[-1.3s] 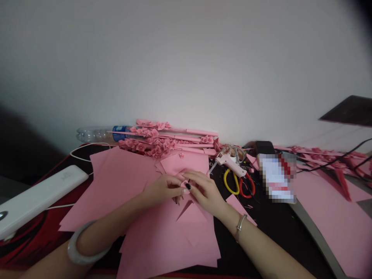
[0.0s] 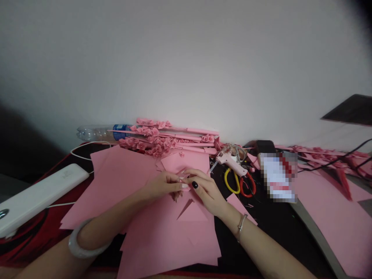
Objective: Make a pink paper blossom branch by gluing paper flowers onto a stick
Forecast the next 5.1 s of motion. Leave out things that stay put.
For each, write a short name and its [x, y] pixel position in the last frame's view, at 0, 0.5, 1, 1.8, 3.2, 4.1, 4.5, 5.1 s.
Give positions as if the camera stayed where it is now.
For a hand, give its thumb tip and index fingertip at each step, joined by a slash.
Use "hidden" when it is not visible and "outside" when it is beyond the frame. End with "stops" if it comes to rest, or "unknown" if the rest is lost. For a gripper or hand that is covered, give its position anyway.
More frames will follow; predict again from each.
small folded pink paper flower: [185, 184] [186, 192] [187, 190] [183, 179] [184, 180] [185, 181] [186, 193] [188, 187]
left hand: [189, 188]/[182, 196] [190, 195]/[184, 201] [190, 194]/[186, 200] [185, 180]/[184, 184] [189, 180]/[185, 183] [188, 184]/[184, 188] [191, 197]/[188, 200] [189, 191]/[182, 195]
right hand: [195, 185]/[181, 185] [186, 186]/[194, 192] [190, 184]/[195, 192] [196, 176]/[188, 177] [198, 178]/[185, 176] [198, 180]/[187, 185] [186, 187]/[196, 198] [195, 177]/[199, 186]

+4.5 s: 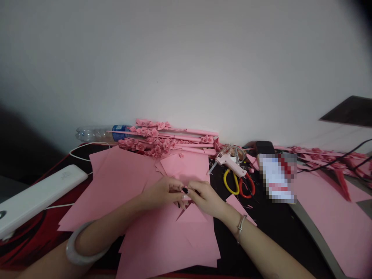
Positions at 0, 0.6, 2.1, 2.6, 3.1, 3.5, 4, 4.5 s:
small folded pink paper flower: [185, 194] [187, 188] [185, 185] [184, 182] [183, 182] [181, 182] [181, 182] [186, 194]
left hand: [191, 198]/[188, 201] [188, 192]/[181, 196] [188, 184]/[189, 190] [186, 180]/[187, 186] [188, 178]/[184, 185] [185, 176]/[184, 180] [189, 183]/[185, 188] [192, 195]/[186, 202]
right hand: [185, 188]/[195, 199] [195, 178]/[198, 187] [191, 182]/[198, 194] [192, 181]/[179, 176] [192, 186]/[179, 176] [187, 191]/[178, 174] [191, 185]/[181, 178] [187, 185]/[193, 193]

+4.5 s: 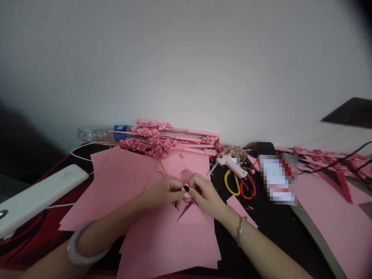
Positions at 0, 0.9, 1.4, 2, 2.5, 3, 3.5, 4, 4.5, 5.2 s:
small folded pink paper flower: [187, 195] [186, 193] [184, 188] [186, 192] [186, 188] [183, 181] [182, 180] [182, 181] [187, 194] [187, 191]
left hand: [193, 196]/[187, 202] [189, 194]/[183, 205] [189, 192]/[181, 201] [190, 193]/[185, 201] [191, 189]/[186, 197] [189, 181]/[186, 190] [187, 180]/[185, 189] [187, 181]/[186, 188] [192, 193]/[185, 199] [188, 189]/[187, 189]
right hand: [188, 186]/[193, 193] [187, 187]/[181, 187] [192, 190]/[181, 187] [188, 186]/[193, 190] [194, 178]/[190, 186] [194, 181]/[181, 179] [191, 188]/[179, 177] [191, 186]/[180, 180] [188, 186]/[193, 197] [190, 183]/[199, 195]

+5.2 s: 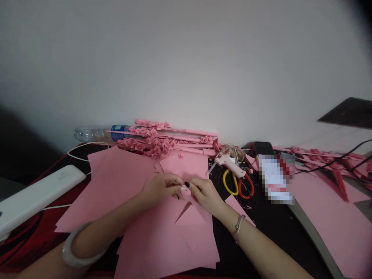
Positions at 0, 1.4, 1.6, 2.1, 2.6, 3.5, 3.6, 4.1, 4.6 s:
small folded pink paper flower: [185, 191] [183, 184] [184, 184] [183, 185] [183, 185] [183, 184] [182, 185] [182, 190] [182, 190]
left hand: [187, 189]/[185, 189] [185, 185]/[183, 183] [186, 189]/[182, 185] [184, 184]/[179, 188] [183, 184]/[182, 181] [182, 185]/[179, 187] [181, 189]/[181, 190] [182, 195]/[178, 191] [181, 193]/[176, 193]
right hand: [189, 183]/[197, 195] [190, 183]/[187, 186] [189, 184]/[186, 187] [189, 185]/[185, 188] [190, 184]/[185, 189] [189, 185]/[193, 193] [188, 186]/[191, 195] [187, 190]/[188, 196] [187, 194]/[191, 196]

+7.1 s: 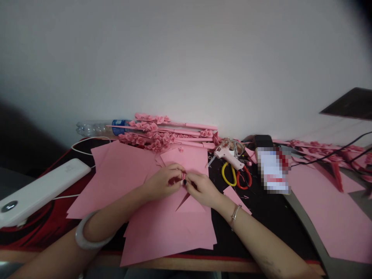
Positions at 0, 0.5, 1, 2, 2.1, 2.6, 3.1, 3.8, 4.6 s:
left hand: [181, 182]/[179, 186] [179, 181]/[180, 186] [179, 181]/[180, 185] [183, 177]/[179, 184] [184, 177]/[180, 183] [184, 178]/[178, 184] [184, 178]/[178, 184] [186, 181]/[179, 186] [187, 186]/[177, 187]

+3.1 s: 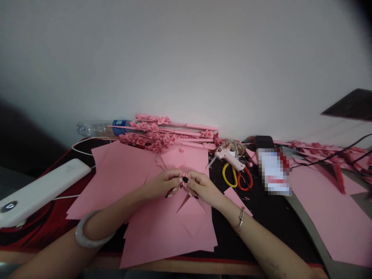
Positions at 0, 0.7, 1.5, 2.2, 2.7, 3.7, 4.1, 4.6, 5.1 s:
left hand: [185, 179]/[179, 185] [187, 182]/[179, 187] [188, 187]/[178, 188] [187, 176]/[180, 184] [186, 176]/[179, 183] [187, 177]/[182, 190] [187, 180]/[180, 189] stops
right hand: [185, 178]/[190, 187] [184, 182]/[191, 189] [185, 179]/[190, 190] [187, 175]/[188, 185] [190, 177]/[180, 168] [190, 178]/[195, 188] stops

